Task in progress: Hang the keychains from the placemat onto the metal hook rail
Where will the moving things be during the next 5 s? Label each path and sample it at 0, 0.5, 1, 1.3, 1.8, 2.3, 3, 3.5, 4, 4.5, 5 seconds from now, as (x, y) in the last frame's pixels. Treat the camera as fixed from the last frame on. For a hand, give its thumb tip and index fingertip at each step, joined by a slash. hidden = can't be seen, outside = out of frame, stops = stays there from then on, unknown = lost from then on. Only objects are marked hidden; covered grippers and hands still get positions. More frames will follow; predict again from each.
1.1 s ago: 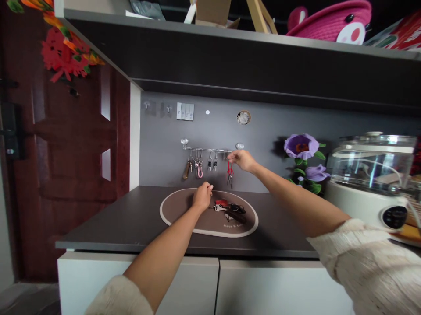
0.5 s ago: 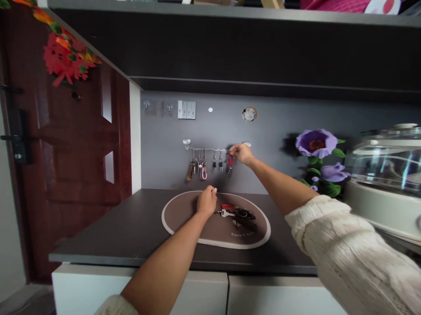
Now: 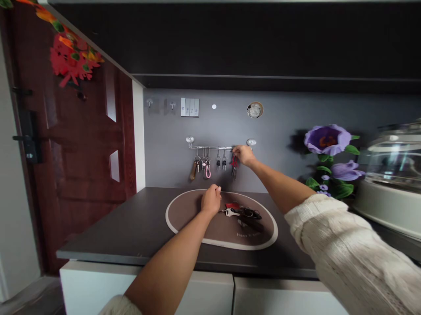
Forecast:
metal key ring with silver keys: (230, 213) (230, 213) (230, 213) (230, 213) (228, 214) (227, 209) (230, 208) (230, 208) (233, 206) (237, 201) (245, 185)
left hand: (219, 187)/(221, 195) (219, 188)/(220, 195) (222, 196)/(223, 197) (228, 208)/(226, 207) (222, 208)/(221, 209) (222, 200)/(222, 203) (228, 198)/(225, 198) (229, 199)/(226, 198) (230, 200)/(227, 198) stops
right hand: (237, 154)/(232, 152) (239, 156)/(232, 152) (240, 175)/(234, 171) (242, 195)/(237, 191) (242, 202)/(237, 199) (240, 203)/(235, 200) (235, 205)/(231, 203) (234, 205)/(231, 203) (236, 202)/(234, 202) (240, 195)/(240, 197) (247, 178)/(247, 181)

